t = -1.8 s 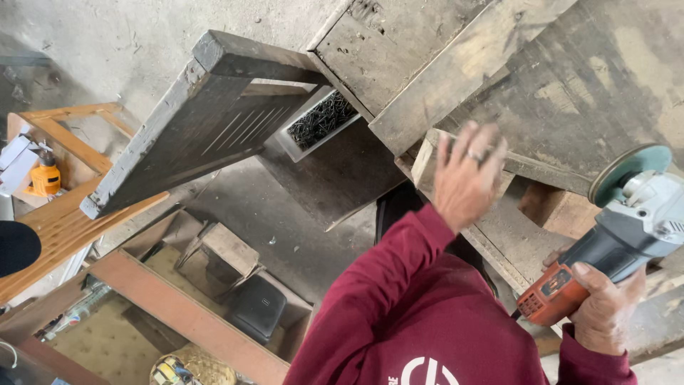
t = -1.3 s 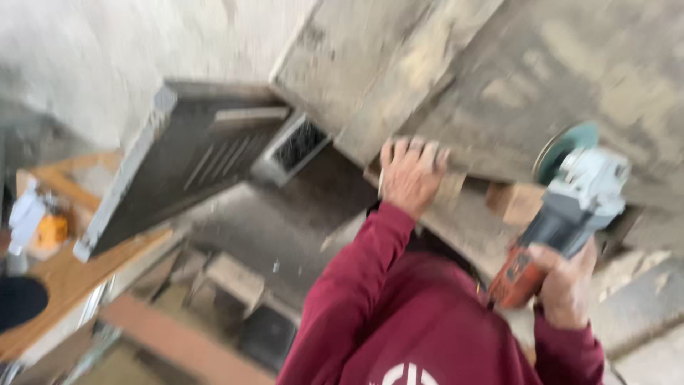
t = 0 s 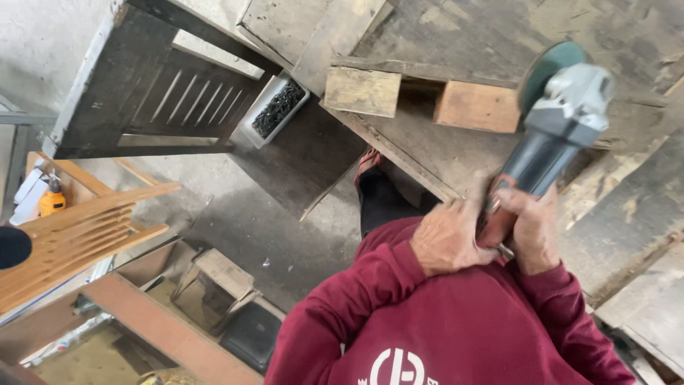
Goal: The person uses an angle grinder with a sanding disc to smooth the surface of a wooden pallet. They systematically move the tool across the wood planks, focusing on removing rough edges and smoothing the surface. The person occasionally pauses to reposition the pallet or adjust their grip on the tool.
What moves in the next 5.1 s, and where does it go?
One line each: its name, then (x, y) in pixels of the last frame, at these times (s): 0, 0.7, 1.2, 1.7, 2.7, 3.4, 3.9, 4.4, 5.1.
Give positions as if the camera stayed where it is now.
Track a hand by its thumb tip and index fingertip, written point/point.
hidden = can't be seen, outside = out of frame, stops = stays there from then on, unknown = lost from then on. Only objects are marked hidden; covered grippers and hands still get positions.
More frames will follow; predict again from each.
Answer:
angle grinder with green sanding disc: (542, 150) (463, 95) (368, 115) (371, 109) (373, 108) (380, 122) (378, 108) (365, 114) (404, 99)
left hand: (496, 252)/(479, 169) (427, 200)/(420, 151) (385, 122)/(390, 114) (387, 119)/(395, 113) (389, 116)/(396, 110) (399, 129)/(402, 121) (393, 115)/(397, 110) (379, 117)/(384, 111) (418, 107)/(425, 104)
right hand: (504, 193)/(512, 174) (428, 138)/(452, 116) (363, 167)/(387, 114) (365, 156)/(392, 97) (377, 155)/(398, 100) (375, 167)/(395, 120) (376, 160)/(402, 113) (359, 163)/(383, 112) (395, 151)/(423, 97)

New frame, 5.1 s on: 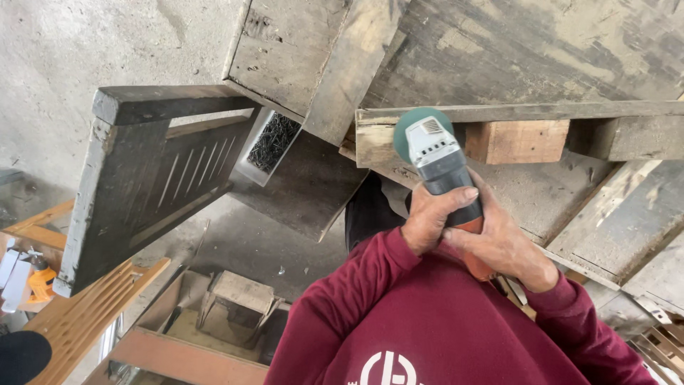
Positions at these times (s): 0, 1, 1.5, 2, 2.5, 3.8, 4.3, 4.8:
angle grinder with green sanding disc: (446, 176) (485, 157) (464, 143) (489, 167) (473, 196) (456, 205) (450, 189) (444, 197)
left hand: (468, 193)/(468, 180) (510, 178)/(506, 157) (493, 159)/(487, 139) (518, 183)/(510, 167) (504, 214)/(502, 201) (485, 215)/(481, 200) (481, 208)/(478, 195) (469, 205)/(467, 193)
right hand: (447, 236)/(462, 169) (485, 212)/(509, 143) (480, 192)/(488, 124) (499, 225)/(506, 157) (484, 257)/(489, 192) (467, 257)/(465, 193) (462, 249)/(471, 186) (455, 249)/(457, 183)

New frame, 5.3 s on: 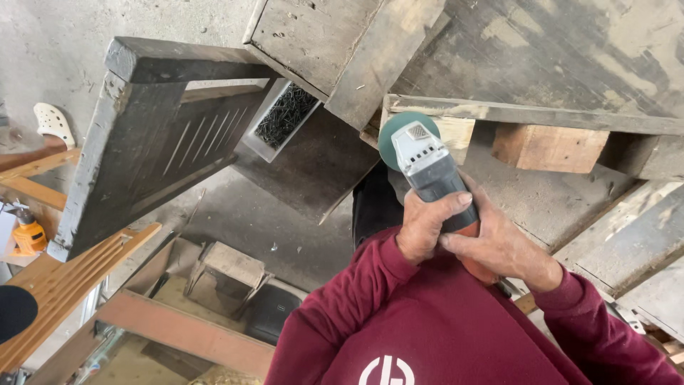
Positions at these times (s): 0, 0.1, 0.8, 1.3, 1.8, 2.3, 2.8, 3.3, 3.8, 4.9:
angle grinder with green sanding disc: (435, 182) (431, 186) (434, 212) (467, 225) (426, 220) (445, 221) (475, 223) (453, 214) (419, 203) (426, 214)
left hand: (461, 205)/(461, 190) (458, 202)/(457, 190) (459, 230)/(457, 216) (493, 248)/(490, 229) (448, 240)/(447, 222) (469, 242)/(465, 221) (498, 248)/(495, 229) (474, 235)/(473, 217) (444, 219)/(442, 203) (450, 228)/(449, 210)
right hand: (445, 247)/(451, 174) (443, 245)/(449, 173) (443, 270)/(455, 203) (467, 282)/(488, 219) (436, 275)/(445, 207) (450, 273)/(465, 211) (469, 276)/(491, 219) (454, 270)/(474, 205) (429, 257)/(437, 188) (437, 271)/(443, 197)

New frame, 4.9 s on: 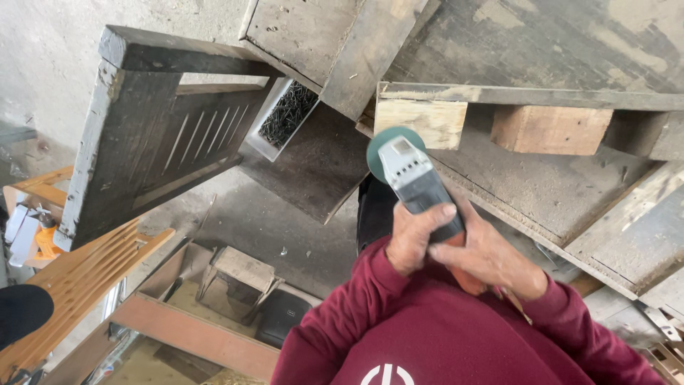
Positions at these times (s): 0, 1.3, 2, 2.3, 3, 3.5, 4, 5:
angle grinder with green sanding disc: (423, 192) (472, 182) (492, 192) (485, 194) (443, 199) (478, 207) (504, 220) (441, 190)
left hand: (447, 204)/(446, 188) (502, 214)/(497, 202) (520, 225)/(516, 214) (512, 225)/(509, 212) (466, 220)/(466, 204) (503, 232)/(499, 210) (528, 249)/(526, 224) (462, 212)/(461, 198)
right hand: (436, 251)/(441, 175) (472, 250)/(485, 194) (488, 260)/(503, 204) (483, 259)/(497, 204) (451, 256)/(465, 189) (478, 263)/(497, 201) (490, 272)/(529, 212) (446, 251)/(462, 178)

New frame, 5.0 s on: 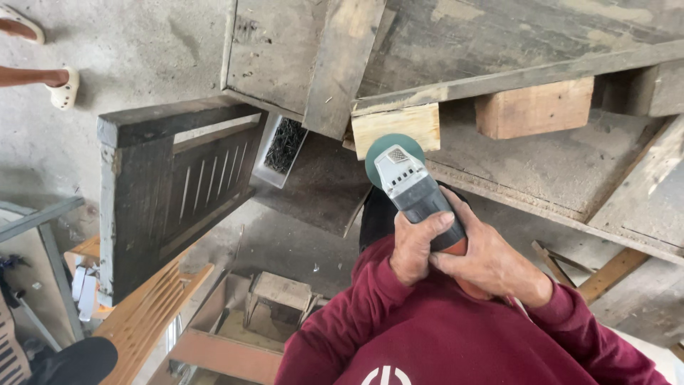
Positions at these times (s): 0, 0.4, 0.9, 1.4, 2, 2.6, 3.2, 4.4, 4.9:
angle grinder with green sanding disc: (421, 199) (459, 152) (541, 118) (492, 134) (568, 138) (608, 135) (596, 135) (544, 173) (526, 167)
left hand: (444, 216)/(444, 202) (481, 174)/(482, 160) (574, 144)/(571, 127) (529, 149)/(524, 137) (605, 157)/(599, 146) (647, 158)/(635, 144) (630, 159)/(622, 145) (582, 190)/(572, 178) (565, 193)/(555, 181)
right hand: (435, 257)/(439, 183) (466, 213)/(486, 138) (548, 184)/(568, 115) (512, 191)/(525, 124) (569, 197)/(593, 133) (607, 194)/(632, 130) (600, 197)/(620, 127) (553, 233)/(564, 161) (529, 236)/(542, 174)

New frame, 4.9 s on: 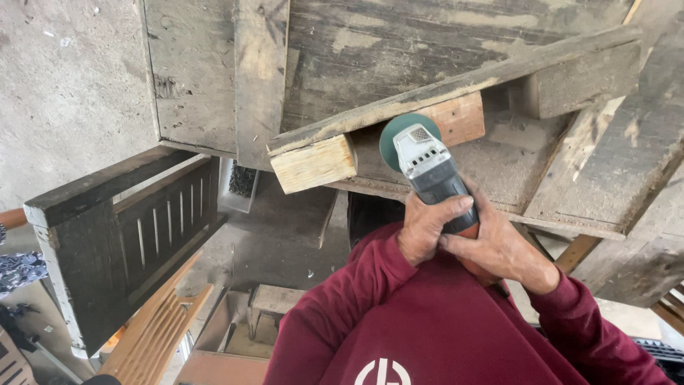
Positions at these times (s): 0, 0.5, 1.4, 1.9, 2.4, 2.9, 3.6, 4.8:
angle grinder with green sanding disc: (436, 182) (442, 206) (444, 224) (448, 220) (476, 218) (456, 222) (508, 200) (496, 194)
left hand: (468, 205)/(463, 193) (469, 225)/(465, 207) (471, 244)/(468, 224) (474, 248)/(472, 227) (503, 247)/(502, 224) (482, 247)/(479, 225) (536, 227)/(532, 206) (524, 220)/(521, 199)
right hand: (443, 248)/(456, 184) (442, 265)/(463, 201) (440, 279)/(463, 216) (445, 273)/(471, 215) (468, 270)/(501, 212) (458, 274)/(479, 211) (498, 253)/(532, 197) (490, 249)/(524, 187)

